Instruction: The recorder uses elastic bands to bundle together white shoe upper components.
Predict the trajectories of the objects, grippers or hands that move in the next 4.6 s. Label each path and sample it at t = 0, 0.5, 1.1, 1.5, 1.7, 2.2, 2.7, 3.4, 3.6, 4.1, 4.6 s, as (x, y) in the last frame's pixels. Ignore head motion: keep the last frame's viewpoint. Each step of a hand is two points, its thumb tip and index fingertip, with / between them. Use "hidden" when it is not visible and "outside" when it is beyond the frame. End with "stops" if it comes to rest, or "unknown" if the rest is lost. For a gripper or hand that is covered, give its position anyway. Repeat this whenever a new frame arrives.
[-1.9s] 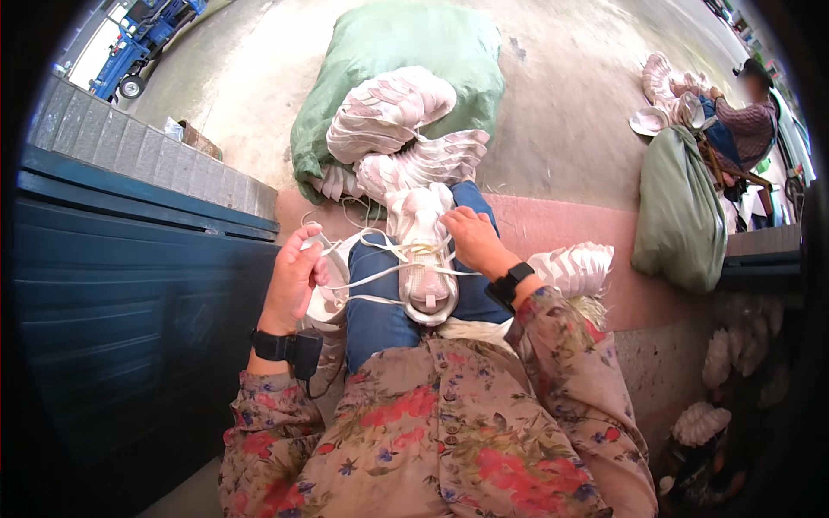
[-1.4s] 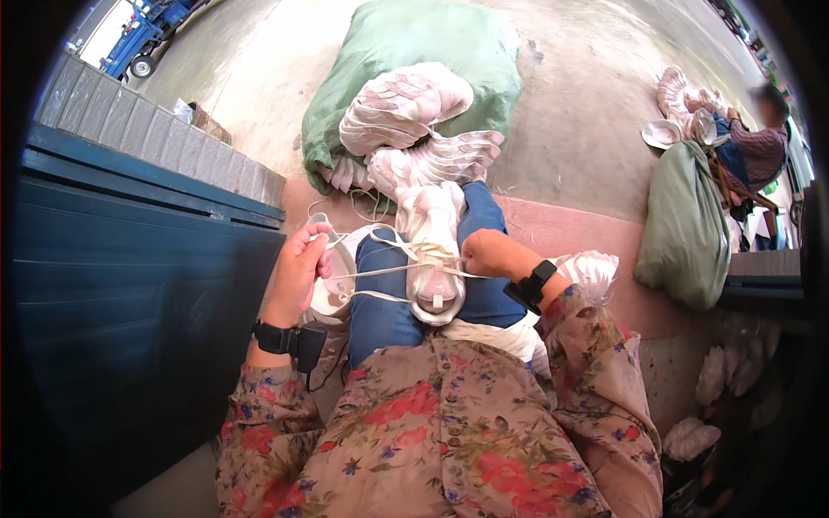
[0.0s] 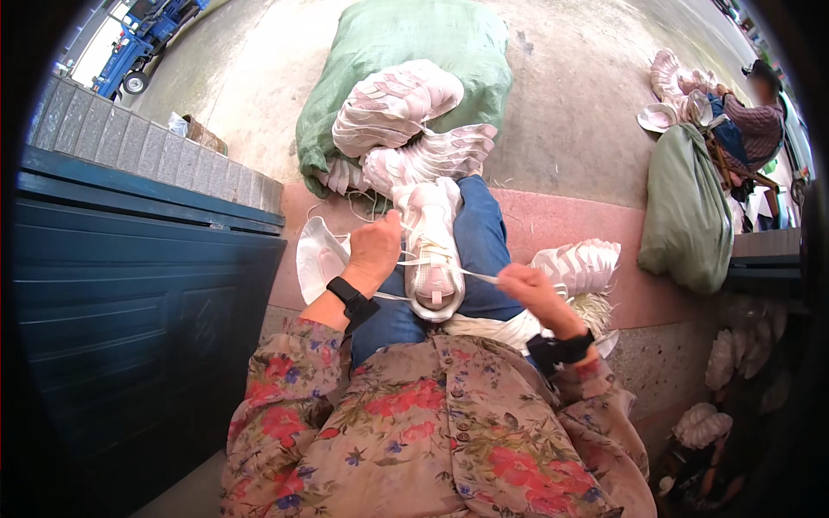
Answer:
flat white shoelace: (434, 259) (443, 265) (433, 260) (431, 258) (430, 258) (433, 257) (433, 258) (471, 255) (463, 235) (487, 269) (441, 257)
left hand: (393, 231)/(392, 231) (393, 241)/(385, 242) (326, 236)/(332, 224) (400, 270)/(394, 273) (400, 268)/(394, 273) (405, 269)/(403, 271) (415, 281)/(407, 277) (461, 252)/(468, 225) (453, 240)/(450, 214) (457, 240)/(466, 218) (406, 260)/(407, 251)
right hand: (501, 282)/(500, 292) (693, 274)/(684, 292) (473, 291)/(469, 288) (466, 271)/(462, 265) (466, 268)/(462, 264) (460, 262)/(463, 262) (463, 273)/(473, 271) (463, 274)/(459, 264) (457, 277)/(454, 268) (706, 195)/(678, 185) (430, 275)/(424, 280)

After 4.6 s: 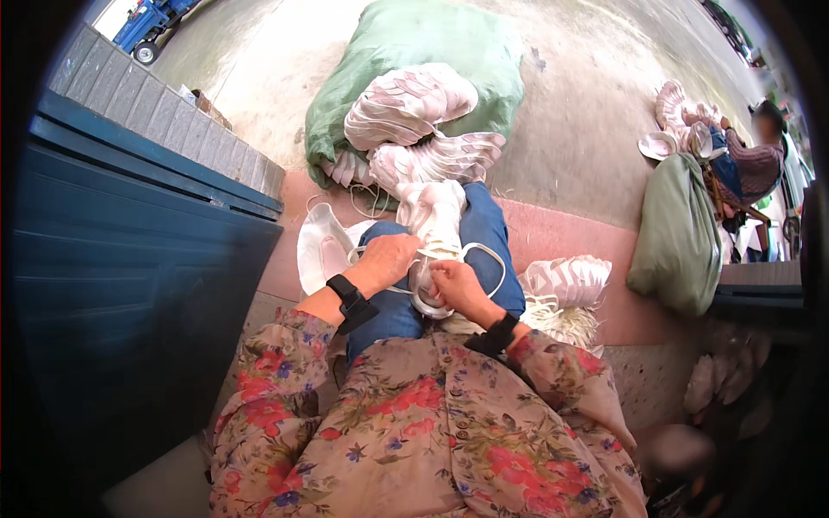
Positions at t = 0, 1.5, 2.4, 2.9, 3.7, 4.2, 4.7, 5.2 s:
flat white shoelace: (447, 255) (515, 253) (451, 256) (440, 258) stops
left hand: (412, 255)/(414, 247) (459, 244)/(462, 245) (280, 157)/(292, 157) (405, 272)/(403, 275) (413, 273)/(413, 271) (418, 276)/(413, 273) (431, 270)/(430, 267) (357, 201)/(355, 190)
right hand: (435, 272)/(427, 277) (617, 184)/(599, 177) (620, 210)/(619, 222) (476, 276)/(474, 276) (462, 272)/(469, 273) (469, 275)/(465, 266) (459, 276)/(459, 273) (515, 225)/(518, 213)

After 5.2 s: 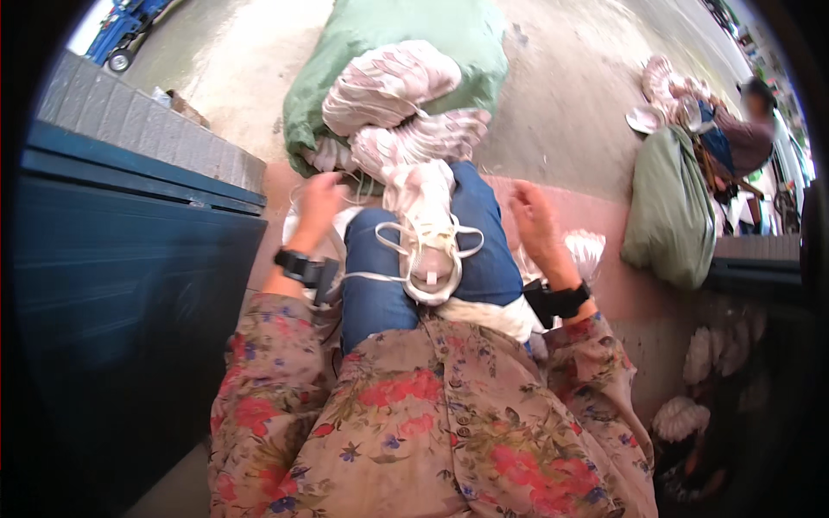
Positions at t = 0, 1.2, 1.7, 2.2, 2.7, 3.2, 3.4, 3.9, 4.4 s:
white and pink shoe upper: (324, 246) (311, 261) (310, 262) (348, 285) (380, 277) (459, 244) (459, 237) (435, 266) (429, 243)
flat white shoelace: hidden (496, 313) (506, 277) (496, 282) (489, 286) (482, 290) (491, 294) (562, 251) (493, 298)
stack of nested white shoe uppers: (315, 327) (315, 327) (315, 327) (315, 327) (301, 281) stops
left hand: (341, 187)/(338, 175) (276, 283)/(271, 289) (287, 286)/(280, 292) (346, 339)/(341, 338) (341, 275)/(347, 275) (402, 304)/(401, 263) (405, 303)/(412, 275) (419, 323)/(431, 305) (417, 308)/(427, 295)
right hand: (508, 203)/(511, 190) (518, 323)/(510, 317) (557, 270)/(556, 251) (350, 313)/(359, 315) (390, 275)/(395, 271) (512, 226)/(504, 228) (507, 219)/(499, 224) (546, 261)/(531, 260) (470, 262)/(458, 268)

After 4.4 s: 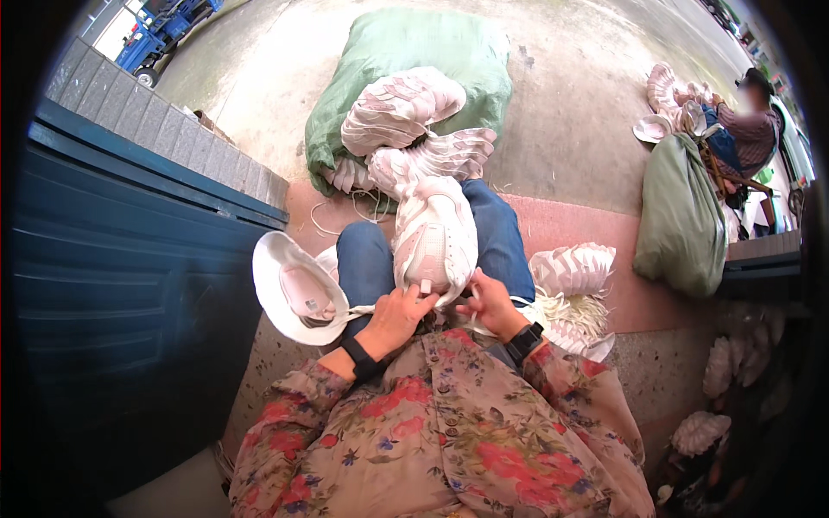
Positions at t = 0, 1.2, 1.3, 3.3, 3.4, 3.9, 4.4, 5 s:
white and pink shoe upper: (434, 249) (435, 250) (436, 250) (436, 265) stops
flat white shoelace: (499, 303) (470, 291) (468, 291) (442, 234) (443, 235) (491, 240) (446, 235) (439, 227)
left hand: (424, 312)/(433, 299) (437, 281)/(438, 287) (436, 280)/(438, 286) (435, 235)/(429, 234) (435, 235)/(429, 234) (430, 239)/(426, 230) (335, 197)/(333, 198) (431, 234)/(424, 228)
right hand: (476, 270)/(464, 275) (428, 324)/(426, 320) (430, 328)/(428, 324) (450, 235)/(454, 237) (450, 236)/(452, 238) (446, 234)/(438, 223) (475, 237)/(477, 226) (444, 231)/(441, 220)

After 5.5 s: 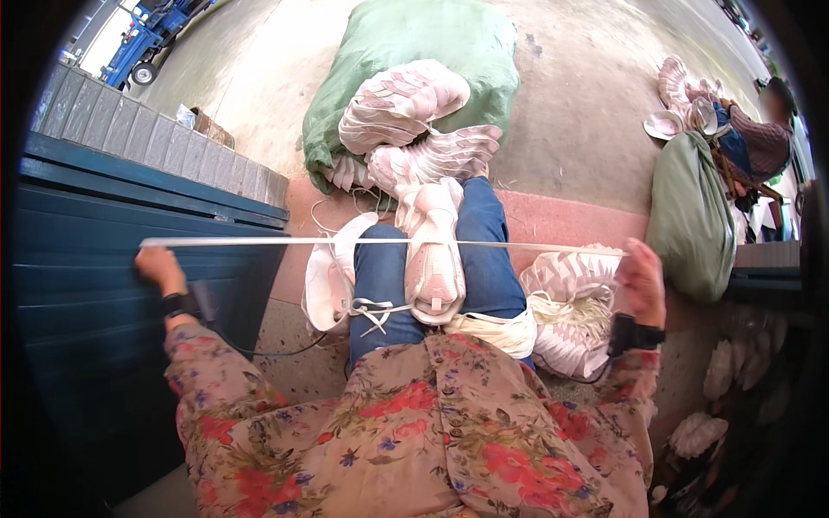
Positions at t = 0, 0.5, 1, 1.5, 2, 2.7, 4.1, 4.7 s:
flat white shoelace: (421, 241) (440, 243) (455, 245) (450, 242) (439, 242) (450, 241) (464, 235) (460, 243)
left hand: (159, 236)/(162, 237) (184, 227)/(185, 220) (449, 244)/(453, 252) (444, 242)/(449, 244) (416, 246)/(416, 251) (425, 242)/(420, 243) (422, 255)/(420, 247) (457, 285)/(460, 277)
right hand: (636, 251)/(630, 248) (714, 248)/(714, 232) (470, 255)/(470, 258) (463, 245)/(461, 246) (459, 254)/(466, 251) (466, 253)/(462, 247) (431, 254)/(438, 255) (478, 285)/(480, 286)

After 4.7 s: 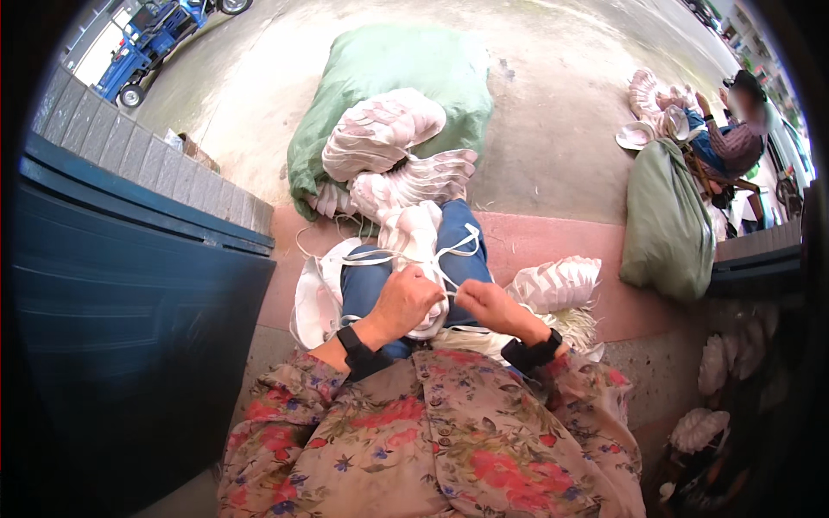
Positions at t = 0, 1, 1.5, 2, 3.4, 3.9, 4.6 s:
flat white shoelace: (440, 259) (431, 260) (433, 247) (529, 210) (571, 156) (415, 267) (420, 264)
left hand: (440, 299)/(443, 292) (420, 272)/(419, 264) (396, 246)/(394, 245) (415, 238)/(421, 232) (454, 258)/(463, 241) (140, 267)/(144, 264) (397, 272)/(401, 265)
right hand: (460, 298)/(462, 299) (434, 268)/(428, 267) (450, 194)/(441, 198) (749, 47)/(718, 8) unknown

